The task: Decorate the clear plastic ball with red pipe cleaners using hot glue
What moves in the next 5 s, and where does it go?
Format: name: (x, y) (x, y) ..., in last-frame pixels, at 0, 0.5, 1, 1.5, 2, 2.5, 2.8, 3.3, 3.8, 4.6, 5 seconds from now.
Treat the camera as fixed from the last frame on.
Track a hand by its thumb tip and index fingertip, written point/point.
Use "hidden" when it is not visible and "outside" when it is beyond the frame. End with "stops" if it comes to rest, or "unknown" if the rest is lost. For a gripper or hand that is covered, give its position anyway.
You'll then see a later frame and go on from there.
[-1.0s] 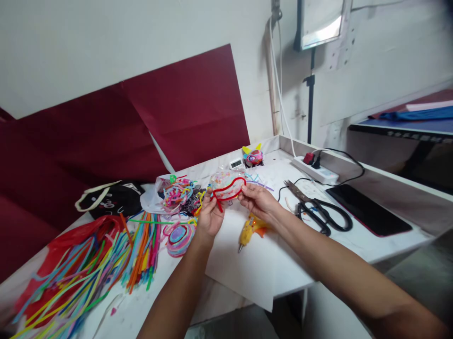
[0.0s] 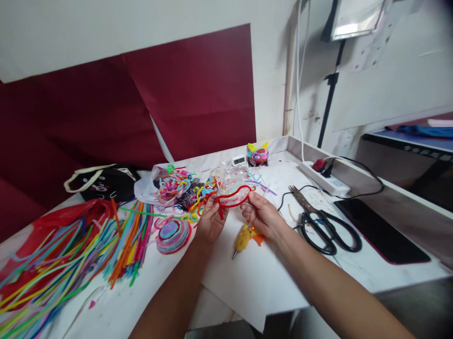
clear plastic ball with red pipe cleaner: (233, 196) (235, 197) (235, 197) (227, 199) (225, 201) (226, 204) (225, 207) (225, 208) (227, 207) stops
left hand: (219, 205)/(215, 195) (217, 204)/(216, 194) (226, 207)/(223, 199) (221, 202)/(217, 200) (222, 203)/(219, 202) (226, 205)/(224, 202) (230, 207)/(228, 204) (232, 207)/(229, 204) (232, 208)/(229, 204) (233, 209)/(230, 209) (235, 209)/(232, 209)
right hand: (247, 192)/(249, 196) (246, 193)/(249, 195) (248, 193)/(251, 195) (241, 197)/(240, 204) (249, 193)/(250, 196) (242, 196)/(237, 195) (230, 194)/(224, 196) (231, 194)/(228, 196) (231, 194)/(229, 198) (234, 196)/(233, 198) (235, 197)/(234, 199)

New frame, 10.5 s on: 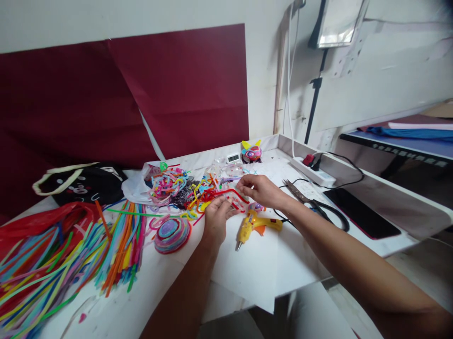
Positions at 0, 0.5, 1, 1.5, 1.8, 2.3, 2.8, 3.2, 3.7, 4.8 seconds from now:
clear plastic ball with red pipe cleaner: (232, 200) (227, 193) (224, 192) (224, 189) (225, 190) (224, 191) (223, 192) stops
large black-handled scissors: (313, 204) (313, 204) (311, 205) (312, 204) (309, 206) (321, 207) (318, 201) (263, 198) (260, 192) (267, 195)
left hand: (233, 199)/(229, 199) (218, 196)/(215, 195) (216, 197)/(213, 195) (216, 195)/(212, 194) (217, 195)/(213, 195) (217, 196)/(214, 195) (219, 195)/(215, 195) (219, 193)/(217, 196) (222, 193)/(223, 194) (220, 192)/(218, 194)
right hand: (243, 189)/(240, 191) (298, 221)/(294, 216) (300, 229)/(296, 222) (307, 221)/(302, 216) (319, 222)/(319, 213) (332, 217)/(339, 208) (300, 210)/(292, 195) (268, 206)/(262, 194) (273, 201)/(264, 190) (263, 210)/(257, 208)

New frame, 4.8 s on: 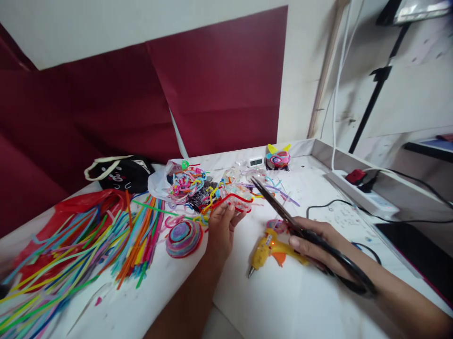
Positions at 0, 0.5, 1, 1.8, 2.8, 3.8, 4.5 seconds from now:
clear plastic ball with red pipe cleaner: (236, 203) (234, 203) (234, 202) (230, 197) (236, 198) (244, 202) (251, 206)
large black-handled scissors: (297, 231) (281, 249) (287, 248) (314, 228) (336, 209) (339, 226) (339, 226)
left hand: (236, 205)/(233, 205) (235, 205)/(233, 203) (231, 204)/(227, 203) (217, 203)/(217, 198) (224, 206)/(224, 200) (236, 208)/(232, 204) (245, 213)/(239, 210)
right hand: (287, 241)/(279, 232) (274, 249)/(272, 263) (281, 251)/(278, 264) (301, 235)/(291, 232) (334, 216)/(337, 202) (261, 196)/(263, 203) (266, 198)/(272, 204)

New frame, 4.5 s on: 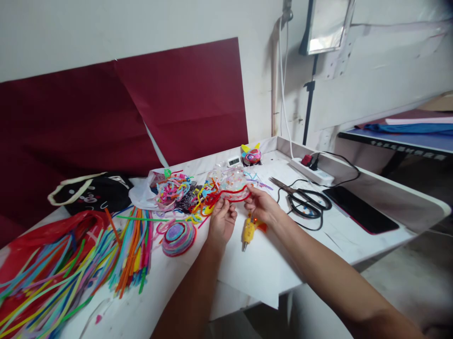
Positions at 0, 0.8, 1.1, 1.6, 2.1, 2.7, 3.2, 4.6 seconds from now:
clear plastic ball with red pipe cleaner: (234, 194) (235, 194) (234, 193) (232, 190) (232, 190) (232, 190) (227, 194) (218, 195)
right hand: (244, 185)/(250, 189) (245, 184)/(250, 190) (248, 181)/(249, 190) (243, 190)/(245, 190) (243, 188)/(244, 191) (241, 191)/(242, 194) (238, 194)/(237, 197) (243, 189)/(241, 196)

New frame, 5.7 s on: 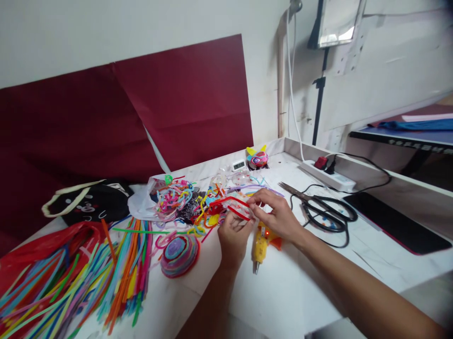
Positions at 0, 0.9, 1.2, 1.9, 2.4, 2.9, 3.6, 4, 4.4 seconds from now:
left hand: (255, 221)/(247, 212) (257, 223)/(251, 221) (257, 225)/(252, 223) (257, 221)/(248, 219) (248, 217)/(237, 204) (247, 216)/(237, 209) (225, 206)/(222, 206) (229, 209)/(223, 208) (230, 211)/(222, 209)
right hand: (253, 207)/(248, 206) (249, 201)/(248, 203) (253, 202)/(250, 204) (253, 191)/(254, 193) (255, 197)/(256, 190) (253, 198)/(255, 189) (254, 187)/(255, 188) (261, 161)/(266, 154) (259, 155)/(262, 154)

